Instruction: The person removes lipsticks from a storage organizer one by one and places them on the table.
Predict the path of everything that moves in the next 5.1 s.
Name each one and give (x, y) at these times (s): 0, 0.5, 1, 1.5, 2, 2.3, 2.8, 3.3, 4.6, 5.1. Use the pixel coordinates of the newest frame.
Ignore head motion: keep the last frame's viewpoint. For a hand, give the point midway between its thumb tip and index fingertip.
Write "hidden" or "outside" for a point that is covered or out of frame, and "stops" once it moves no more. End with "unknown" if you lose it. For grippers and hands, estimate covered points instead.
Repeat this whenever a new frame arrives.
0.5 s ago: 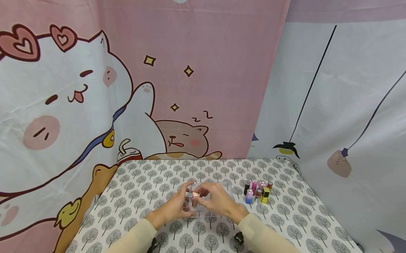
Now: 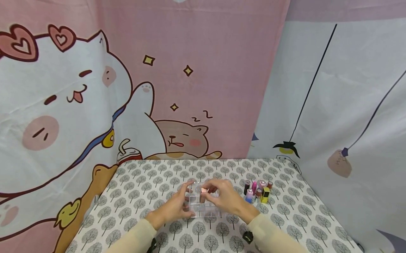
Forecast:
rose-gold lipstick tube: (203, 195) (214, 193) (226, 187) (239, 183) (251, 179) (261, 179) (271, 180) (275, 183) (273, 193) (273, 194)
right hand: (206, 193) (218, 189) (230, 184) (246, 178) (260, 174) (268, 174) (278, 174) (282, 179) (279, 188) (278, 190)

